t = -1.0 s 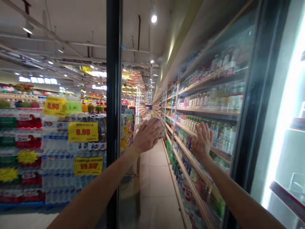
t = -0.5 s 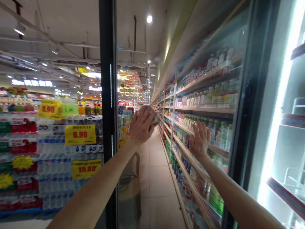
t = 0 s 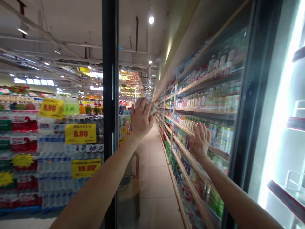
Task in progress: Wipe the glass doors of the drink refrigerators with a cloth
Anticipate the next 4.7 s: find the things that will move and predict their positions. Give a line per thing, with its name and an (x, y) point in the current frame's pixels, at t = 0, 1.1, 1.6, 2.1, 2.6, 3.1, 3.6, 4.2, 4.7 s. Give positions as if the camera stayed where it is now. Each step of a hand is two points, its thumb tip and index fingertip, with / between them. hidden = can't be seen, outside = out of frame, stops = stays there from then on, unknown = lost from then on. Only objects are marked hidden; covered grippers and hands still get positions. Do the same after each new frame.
grey-white cleaning cloth: (145, 107) (161, 140) (146, 166) (140, 168) (151, 162) (156, 143) (159, 125) (165, 113) (170, 121)
left hand: (154, 116)/(155, 105) (161, 152)/(168, 143) (145, 173)/(153, 165) (139, 175)/(148, 166) (147, 167)/(156, 162) (154, 152)/(163, 145) (159, 137)/(166, 127) (169, 124)/(171, 113) (171, 130)/(176, 121)

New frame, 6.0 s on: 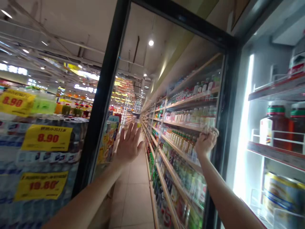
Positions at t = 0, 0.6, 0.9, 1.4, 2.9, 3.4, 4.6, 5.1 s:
grey-white cleaning cloth: (210, 133) (186, 123) (177, 130) (172, 136) (171, 147) (185, 146) (175, 154) (169, 154)
right hand: (202, 133)/(203, 127) (181, 129)/(181, 120) (174, 137)/(173, 129) (170, 144)/(166, 136) (170, 154)/(166, 148) (181, 153)/(179, 144) (175, 160)/(174, 149) (169, 164)/(168, 153)

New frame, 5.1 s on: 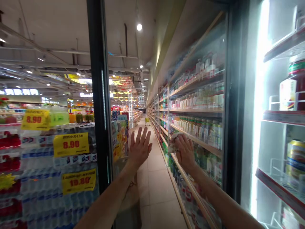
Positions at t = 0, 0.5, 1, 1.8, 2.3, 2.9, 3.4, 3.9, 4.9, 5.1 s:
grey-white cleaning cloth: (178, 140) (177, 141) (190, 135) (197, 138) (212, 139) (184, 146) (179, 144) (183, 143) (181, 146) (201, 141)
left hand: (151, 143)/(151, 131) (150, 144)/(151, 132) (151, 144)/(151, 132) (151, 148)/(152, 136) (152, 148)/(151, 136) (152, 148)/(152, 138) (152, 149)/(152, 138) (155, 153)/(155, 141) stops
right hand: (180, 149)/(177, 139) (180, 148)/(175, 138) (188, 144)/(185, 134) (193, 145)/(196, 135) (205, 143)/(211, 135) (181, 154)/(180, 144) (180, 151)/(177, 141) (183, 150)/(182, 139) (185, 152)/(181, 143) (197, 149)/(197, 138)

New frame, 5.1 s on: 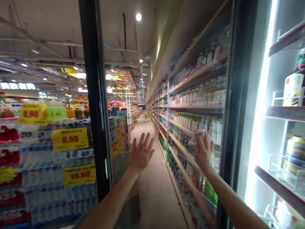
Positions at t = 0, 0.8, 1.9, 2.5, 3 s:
grey-white cleaning cloth: (200, 137) (177, 146) (190, 139) (211, 139) (210, 139)
right hand: (196, 145)/(196, 134) (178, 154)/(172, 145) (189, 145)/(187, 136) (205, 143)/(211, 135) (204, 143)/(212, 134)

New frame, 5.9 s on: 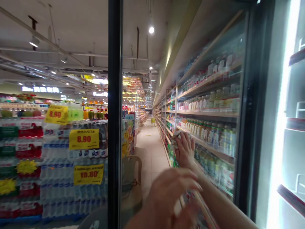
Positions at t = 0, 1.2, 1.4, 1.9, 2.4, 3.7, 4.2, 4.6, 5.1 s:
grey-white cleaning cloth: (179, 138) (193, 142) (225, 142) (216, 138) (225, 141) (218, 148) (217, 149) (218, 151) (221, 150)
left hand: (177, 183)/(180, 170) (160, 157)/(163, 145) stops
right hand: (177, 148)/(174, 138) (194, 151)/(190, 143) (216, 145)/(220, 136) (209, 146)/(212, 135) (217, 146)/(222, 136) (208, 154)/(211, 144) (208, 155)/(211, 145) (212, 157)/(213, 147) (213, 154)/(215, 145)

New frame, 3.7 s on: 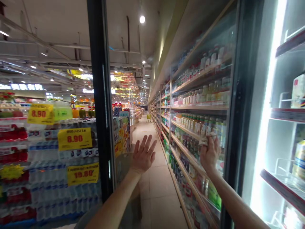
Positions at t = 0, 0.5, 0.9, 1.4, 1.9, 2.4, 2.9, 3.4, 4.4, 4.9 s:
grey-white cleaning cloth: (209, 140) (208, 140) (210, 142) (212, 142) (216, 140) (211, 135) (206, 130) (210, 132) (212, 119) (213, 118)
right hand: (200, 146)/(203, 136) (200, 147)/(202, 137) (204, 148)/(205, 139) (205, 146)/(207, 137) (206, 144)/(208, 135) (201, 142)/(203, 132) (197, 139)/(198, 129) (203, 138)/(204, 129) (204, 125)/(207, 116) (205, 126)/(210, 115)

